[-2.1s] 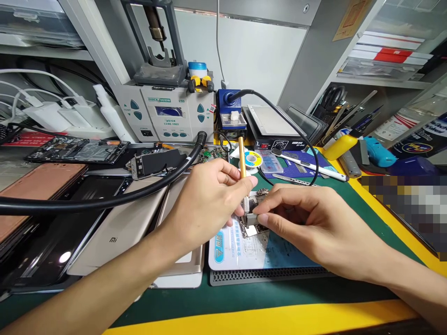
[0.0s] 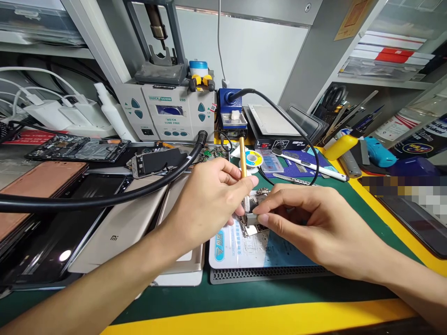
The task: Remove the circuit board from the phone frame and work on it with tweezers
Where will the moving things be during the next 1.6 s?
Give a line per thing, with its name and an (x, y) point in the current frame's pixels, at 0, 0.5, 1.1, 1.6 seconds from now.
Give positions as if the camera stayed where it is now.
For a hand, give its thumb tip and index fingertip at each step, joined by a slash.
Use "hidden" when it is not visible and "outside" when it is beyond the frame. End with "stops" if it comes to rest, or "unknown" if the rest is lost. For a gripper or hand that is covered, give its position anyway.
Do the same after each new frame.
gold-handled craft knife: (244, 175) (244, 174) (232, 207) (237, 223)
small gray metal shield cover: (252, 220) (261, 213) (273, 190) (267, 195)
left hand: (259, 181)/(247, 186) (256, 172)/(244, 184) (238, 197)/(212, 214) (266, 194)/(251, 198)
right hand: (262, 218)/(257, 226) (263, 209)/(263, 218) (276, 191)/(276, 196) (275, 193)/(271, 199)

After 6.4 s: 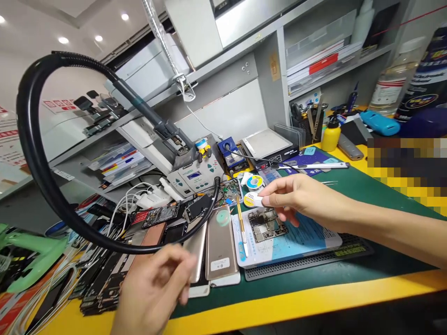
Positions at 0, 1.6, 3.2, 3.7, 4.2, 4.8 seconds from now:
small gray metal shield cover: (258, 201) (259, 215) hidden hidden (259, 207) (255, 209)
left hand: (200, 259)/(194, 283) (243, 229)/(237, 245) outside unknown
right hand: (259, 200)/(258, 203) (255, 215)/(257, 218) unknown

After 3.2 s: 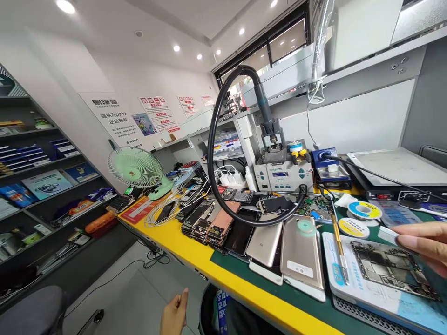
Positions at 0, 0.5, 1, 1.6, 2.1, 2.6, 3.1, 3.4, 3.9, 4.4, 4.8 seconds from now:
small gray metal shield cover: hidden hidden (394, 241) (388, 240) (386, 241) (393, 250) (390, 252) (397, 262) (389, 251) stops

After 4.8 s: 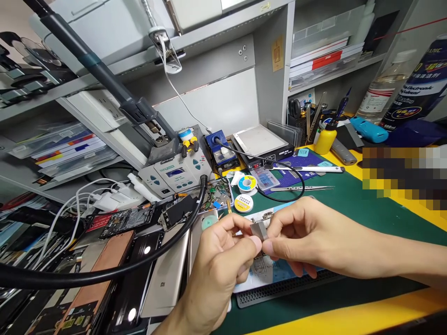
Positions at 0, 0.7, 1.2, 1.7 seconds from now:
small gray metal shield cover: (259, 232) (259, 235) (259, 233) (262, 210)
left hand: (260, 235)/(251, 236) (256, 233)/(248, 241) (249, 228)/(252, 232) (246, 223)/(247, 229)
right hand: (262, 256)/(280, 264) (260, 257)/(274, 265) (260, 249)/(276, 260) (260, 227)/(276, 235)

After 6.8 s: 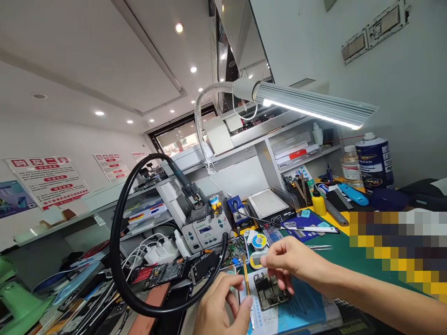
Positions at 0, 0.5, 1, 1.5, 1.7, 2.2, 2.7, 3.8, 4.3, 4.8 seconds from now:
gold-handled craft knife: (247, 286) (247, 286) (247, 286) (247, 286) (247, 286) (247, 286) (247, 286) (224, 248) (233, 244) (270, 241)
small gray metal shield cover: (259, 260) (261, 254) (258, 258) (254, 256) (260, 243) (272, 248) (257, 253) (265, 255) (265, 256) (266, 258)
left hand: (252, 291)/(247, 278) (265, 254)/(262, 268) (256, 258)/(255, 278) (255, 257)/(257, 278) (244, 247)/(246, 264) (243, 254)/(238, 270) (246, 264)/(237, 280) (224, 235)/(224, 249) (231, 237)/(235, 248) (252, 268)/(254, 258)
right hand: (257, 262)/(272, 274) (262, 258)/(274, 266) (260, 262)/(272, 270) (258, 258)/(264, 261) (264, 245)/(272, 250) (273, 245)/(278, 249) (256, 243)/(264, 252) (266, 258)/(272, 257) (252, 257)/(258, 262) (263, 258)/(270, 263)

